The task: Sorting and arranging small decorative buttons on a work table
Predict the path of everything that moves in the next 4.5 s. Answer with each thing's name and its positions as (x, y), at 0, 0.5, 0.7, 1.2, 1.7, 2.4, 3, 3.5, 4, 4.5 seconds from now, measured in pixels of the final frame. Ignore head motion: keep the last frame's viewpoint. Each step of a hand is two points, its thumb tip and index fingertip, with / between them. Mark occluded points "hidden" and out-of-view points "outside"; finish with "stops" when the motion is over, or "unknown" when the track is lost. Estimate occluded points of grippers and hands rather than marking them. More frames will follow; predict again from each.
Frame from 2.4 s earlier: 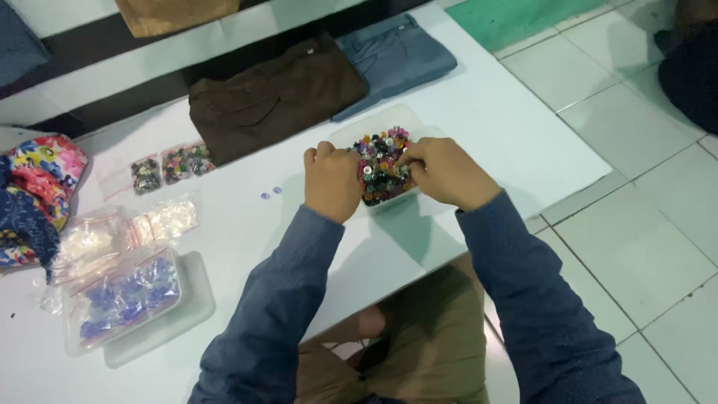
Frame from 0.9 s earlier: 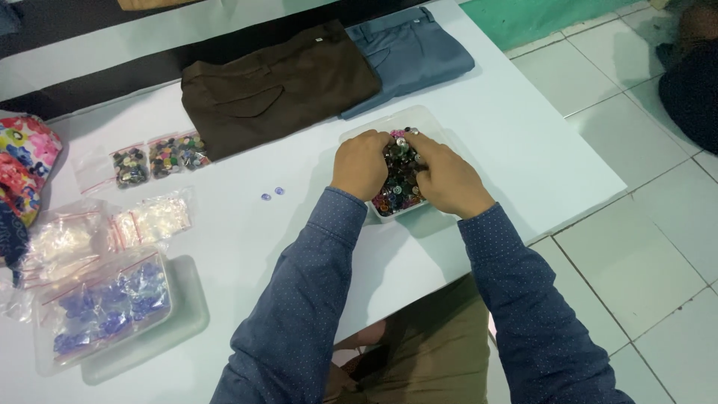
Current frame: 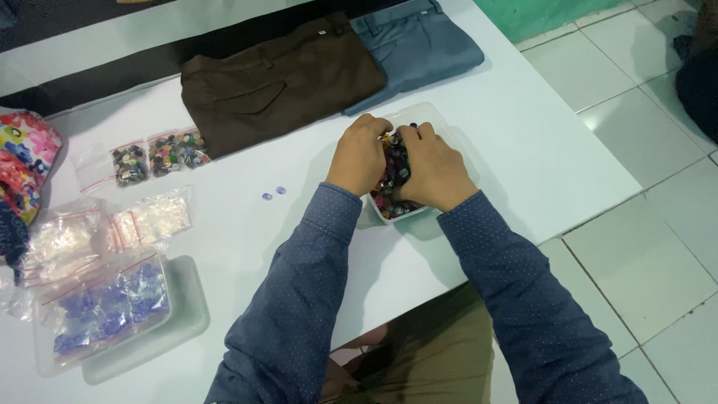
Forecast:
left hand: (373, 136)/(389, 128) (379, 146)/(394, 141) (379, 155)/(395, 151) (378, 154)/(386, 159) (381, 145)/(399, 132) (391, 151)/(403, 147) (377, 146)/(385, 131) (375, 140)/(381, 121) stops
right hand: (399, 194)/(400, 135) (430, 134)/(426, 124) (437, 152)/(429, 142) (427, 167)/(406, 150) (449, 143)/(433, 123) (439, 161)/(430, 150) (413, 166)/(408, 147) (400, 160)/(391, 151) (400, 166)/(388, 156) (409, 148)/(402, 139)

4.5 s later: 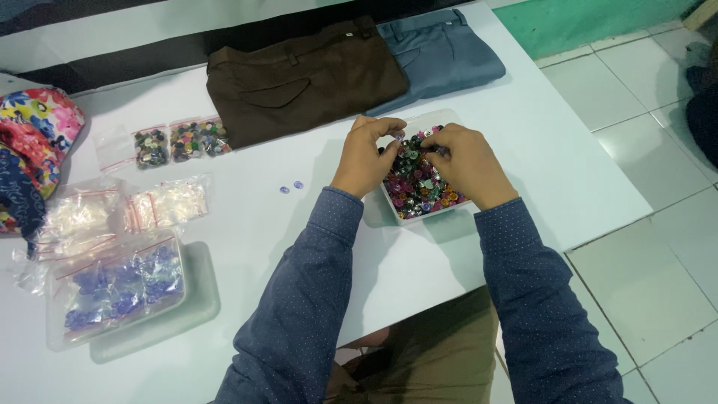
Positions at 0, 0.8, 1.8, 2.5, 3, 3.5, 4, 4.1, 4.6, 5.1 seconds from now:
left hand: (396, 143)/(405, 127) (398, 155)/(408, 145) (398, 160)/(407, 149) (397, 157)/(406, 149) (397, 158)/(405, 149) (394, 160)/(407, 151) (391, 161)/(407, 157) (392, 164)/(405, 167) stops
right hand: (429, 154)/(423, 145) (443, 146)/(438, 138) (428, 154)/(422, 149) (431, 148)/(430, 141) (438, 170)/(440, 156) (427, 164)/(428, 147) (444, 153)/(438, 141) (445, 152)/(439, 140) (456, 150)/(448, 139) (444, 144)/(432, 128)

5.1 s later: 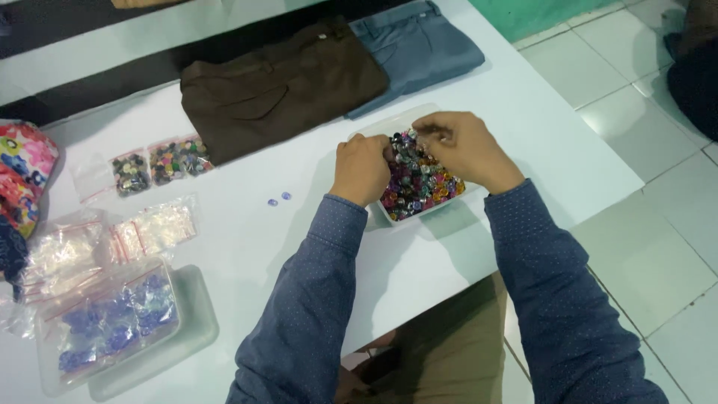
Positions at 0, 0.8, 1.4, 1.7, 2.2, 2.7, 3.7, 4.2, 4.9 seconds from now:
left hand: (375, 158)/(388, 161) (380, 164)/(387, 172) (377, 163)/(388, 168) (374, 160)/(385, 166) (384, 157)/(393, 158) (372, 144)/(387, 144) (413, 139)/(416, 137) (392, 154)/(400, 142) (391, 166)/(396, 168)
right hand: (428, 139)/(414, 124) (433, 152)/(426, 143) (430, 155)/(425, 141) (411, 161)/(398, 150) (425, 147)/(418, 140) (424, 154)/(415, 142) (429, 150)/(416, 118) (427, 141)/(417, 139) (431, 164)/(418, 159)

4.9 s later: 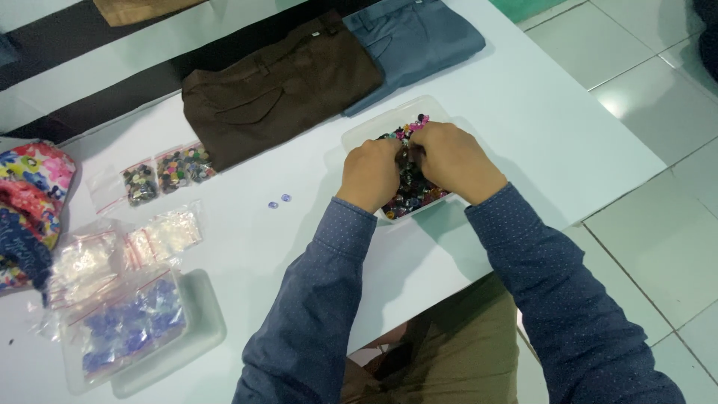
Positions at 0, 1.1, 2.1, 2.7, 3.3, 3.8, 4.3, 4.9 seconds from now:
small translucent purple button: hidden (291, 205) (274, 215) (277, 214) stops
small translucent purple button: hidden (305, 207) (288, 215) (291, 211) stops
left hand: (387, 161)/(393, 162) (292, 210)/(293, 198) (275, 219)/(271, 211) (311, 223)/(317, 209) (390, 168)/(398, 156) (386, 150)/(395, 135) (393, 170)/(403, 150) (372, 167)/(379, 152)
right hand: (428, 156)/(415, 152) (309, 214)/(300, 206) (292, 218)/(284, 203) (382, 205)/(370, 196) (436, 163)/(425, 162) (417, 143)/(409, 128) (433, 151)/(412, 132) (418, 154)/(396, 131)

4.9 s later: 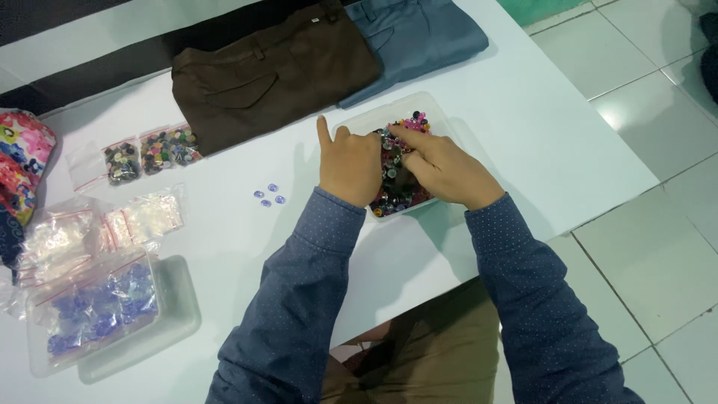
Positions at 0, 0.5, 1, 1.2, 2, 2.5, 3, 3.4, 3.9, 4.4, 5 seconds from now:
left hand: (363, 162)/(371, 148) (353, 153)/(367, 129) (359, 160)/(370, 132) (363, 158)/(382, 131) (362, 154)/(383, 143) (364, 163)/(374, 149) (365, 164)/(375, 147) (370, 161)/(376, 148) (393, 146)/(405, 133) (386, 147)/(393, 146) (378, 150)/(387, 142)
right hand: (410, 151)/(389, 127) (421, 142)/(400, 111) (397, 171)/(383, 124) (418, 160)/(399, 107) (431, 141)/(416, 131) (426, 139)/(417, 126) (426, 137)/(405, 120) (447, 111)/(428, 102) (464, 106)/(444, 89) (469, 107)/(444, 92) (429, 126)/(417, 117)

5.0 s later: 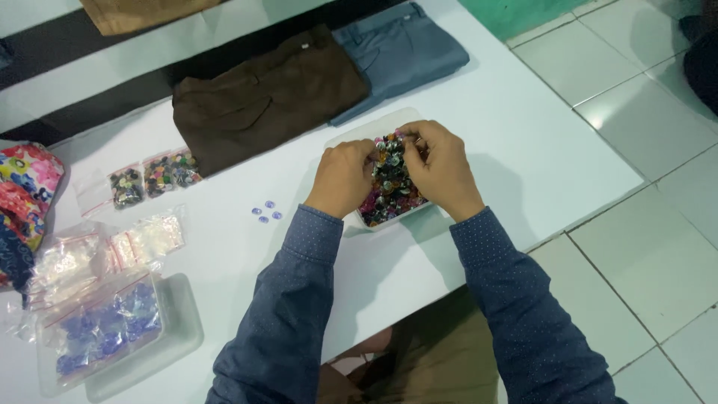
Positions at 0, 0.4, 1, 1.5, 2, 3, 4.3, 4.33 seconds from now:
left hand: (366, 165)/(374, 157) (358, 163)/(363, 159) (354, 164)/(355, 160) (353, 172)/(359, 164) (355, 175)/(362, 166) (356, 178)/(367, 172) (354, 165)/(365, 151) (354, 164)/(365, 151)
right hand: (410, 140)/(399, 132) (388, 194)/(385, 164) (407, 153)/(391, 135) (398, 164)/(385, 148) (395, 172)/(386, 165) (394, 172)/(389, 156) (403, 168)/(379, 145) (403, 167)/(378, 143)

